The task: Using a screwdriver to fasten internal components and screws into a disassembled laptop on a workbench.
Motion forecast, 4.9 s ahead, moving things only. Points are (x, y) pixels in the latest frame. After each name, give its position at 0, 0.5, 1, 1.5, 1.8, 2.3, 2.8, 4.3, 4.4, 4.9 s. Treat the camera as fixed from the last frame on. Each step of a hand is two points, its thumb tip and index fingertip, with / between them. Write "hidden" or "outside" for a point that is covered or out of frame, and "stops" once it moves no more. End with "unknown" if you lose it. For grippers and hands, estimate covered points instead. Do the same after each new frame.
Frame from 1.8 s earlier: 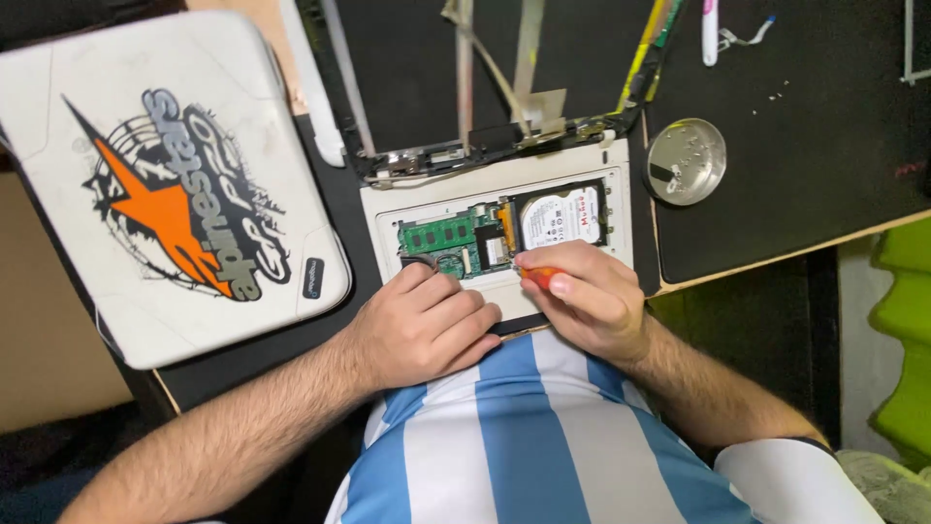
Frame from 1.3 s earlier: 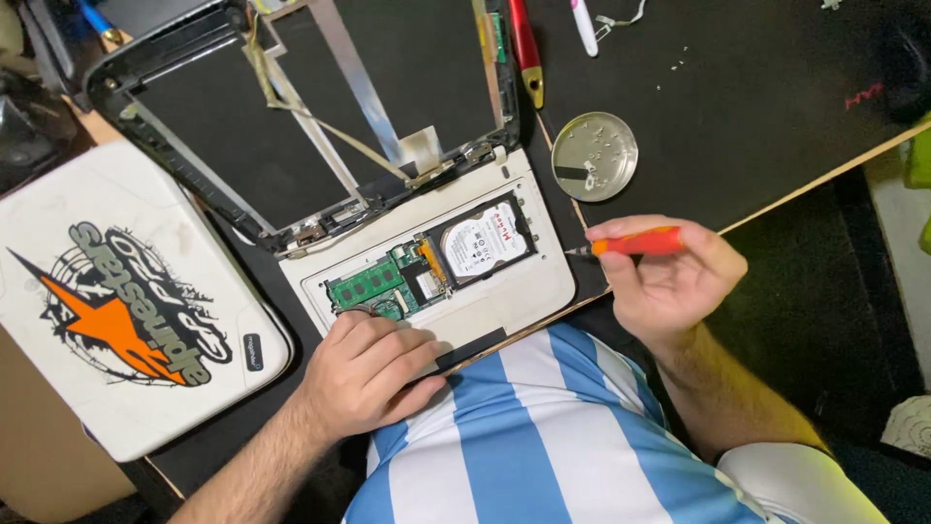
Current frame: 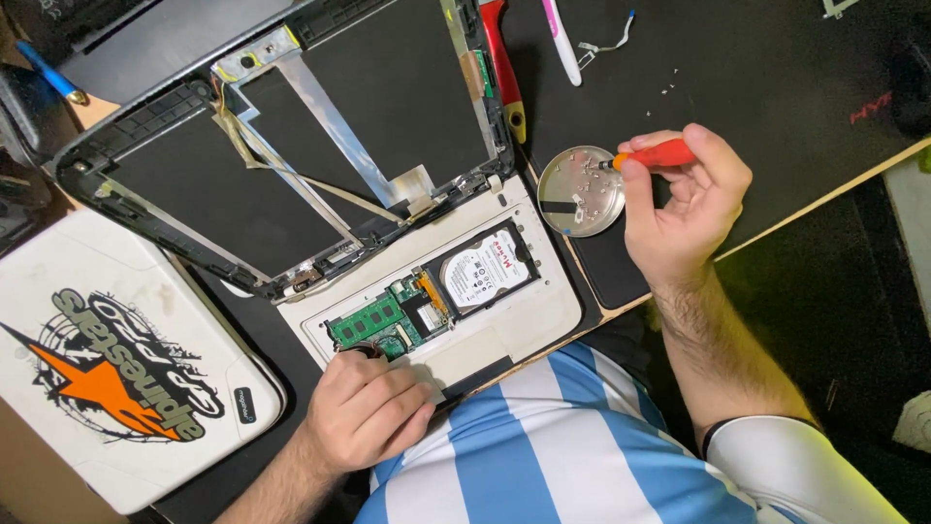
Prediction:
orange and red screwdriver: (655, 156) (669, 161) (671, 171) (451, 317) (427, 335) (428, 346) (424, 354) (306, 333) stops
left hand: (431, 402)/(427, 390) (430, 405)/(427, 394) (426, 413)/(423, 402) (393, 376)/(373, 359) (392, 372)/(381, 360) (392, 372)/(377, 363) (395, 380)/(371, 362) (378, 400)/(356, 389) (393, 400)/(358, 389) (374, 419)/(364, 382)
right hand: (631, 158)/(689, 134) (653, 162)/(722, 136) (657, 176)/(736, 131) (456, 331)/(469, 274) (431, 348)/(439, 300) (428, 357)/(445, 320) (425, 363)/(444, 329) (330, 329)/(284, 344) (331, 326)/(286, 340) (315, 337)/(288, 342)

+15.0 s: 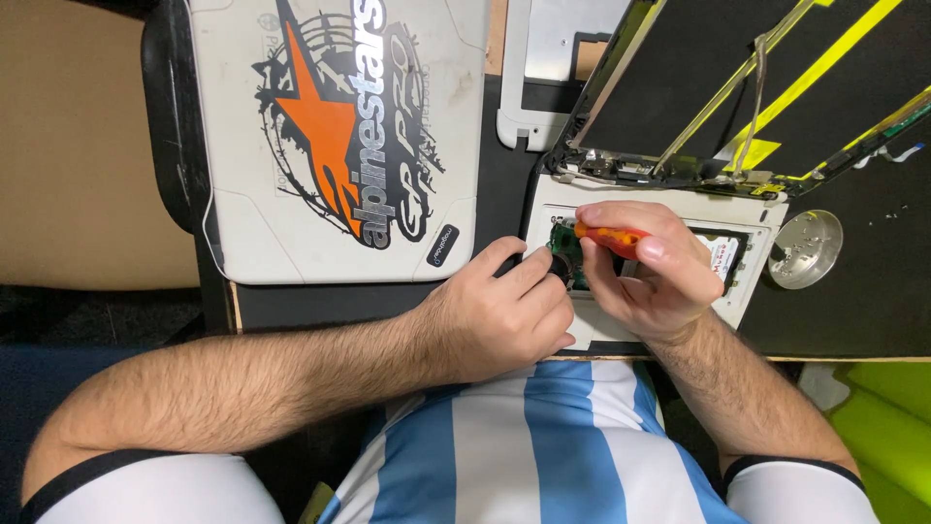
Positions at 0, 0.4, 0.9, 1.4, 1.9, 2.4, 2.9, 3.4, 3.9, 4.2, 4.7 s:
right hand: (582, 241)/(637, 246) (582, 239)/(638, 244) (579, 238)/(624, 237) (579, 237)/(629, 232) (577, 235)/(627, 233) (572, 226)/(617, 216) (572, 231)/(619, 236) (569, 233)/(607, 236) (570, 238)/(617, 232) (568, 233)/(620, 228) (578, 232)/(625, 231)

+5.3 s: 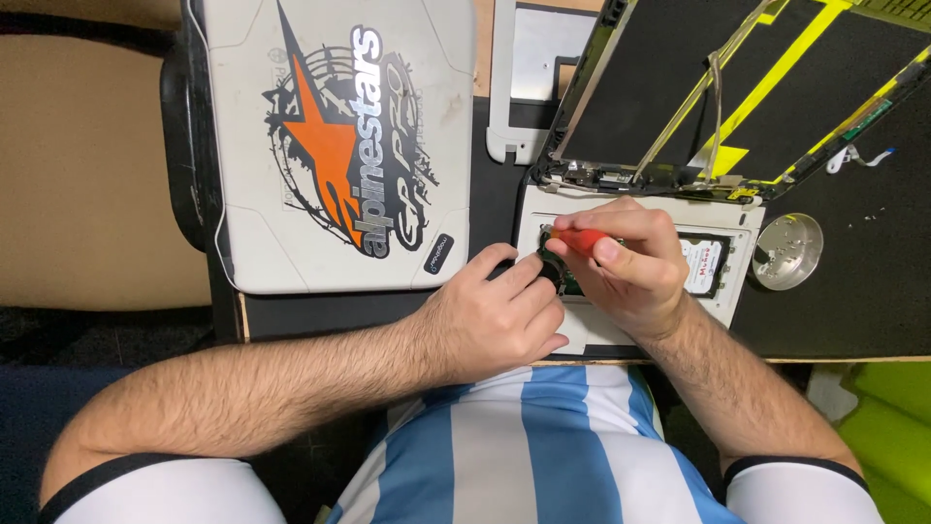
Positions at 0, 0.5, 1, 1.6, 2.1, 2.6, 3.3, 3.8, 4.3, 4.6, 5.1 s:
orange and red screwdriver: (580, 239) (580, 230) (576, 233) (580, 235) (579, 232) (581, 233) (812, 342) (809, 333) (791, 325) (775, 329) (764, 331)
left hand: (571, 330)/(547, 306) (570, 329)/(547, 306) (570, 330)/(547, 306) (569, 328)/(548, 305) (570, 329)/(545, 305) (576, 334)/(545, 304) (573, 314)/(545, 316) (576, 282)/(521, 302) (618, 308)/(594, 268) (619, 316)/(593, 273) (618, 340)/(595, 275)
right hand: (562, 237)/(592, 243) (556, 235)/(599, 227) (549, 234)/(583, 232) (559, 234)/(593, 236) (555, 233)/(593, 232) (558, 234)/(596, 234) (800, 340)/(872, 327) (790, 326)/(862, 316) (787, 322)/(848, 303) (778, 327)/(819, 302) (767, 328)/(799, 306)

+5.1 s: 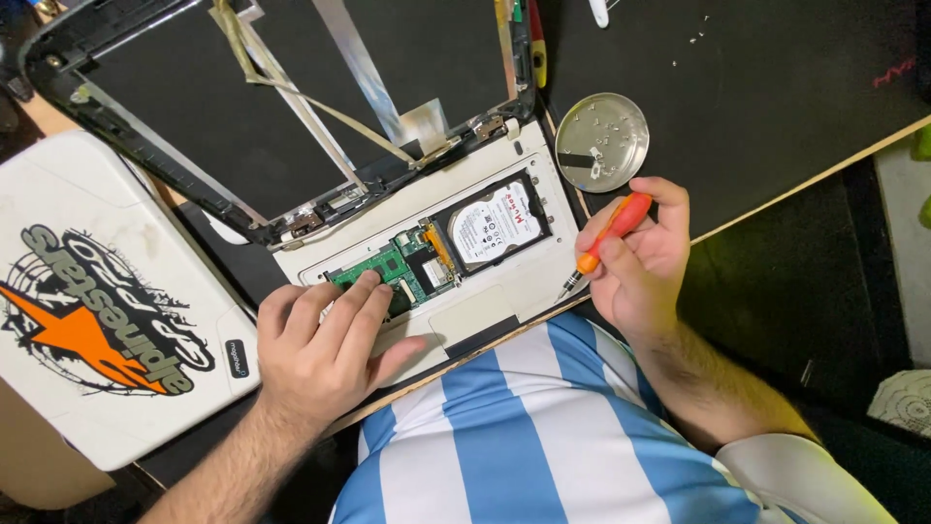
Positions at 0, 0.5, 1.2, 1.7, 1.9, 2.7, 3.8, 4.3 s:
orange and red screwdriver: (608, 239) (658, 214) (680, 131) (674, 129) (671, 130) (539, 241) (459, 298) (616, 233)
left hand: (435, 342)/(383, 292) (436, 322)/(388, 279) (424, 336)/(399, 317) (409, 306)/(390, 305) (406, 304)/(390, 304) (425, 301)/(403, 286) (411, 301)/(399, 300) (417, 311)/(394, 297)
right hand: (605, 236)/(633, 192) (660, 218)/(670, 167) (662, 130)/(710, 102) (652, 125)/(698, 100) (650, 126)/(698, 102) (523, 256)/(551, 199) (441, 316)/(495, 297) (600, 239)/(689, 225)

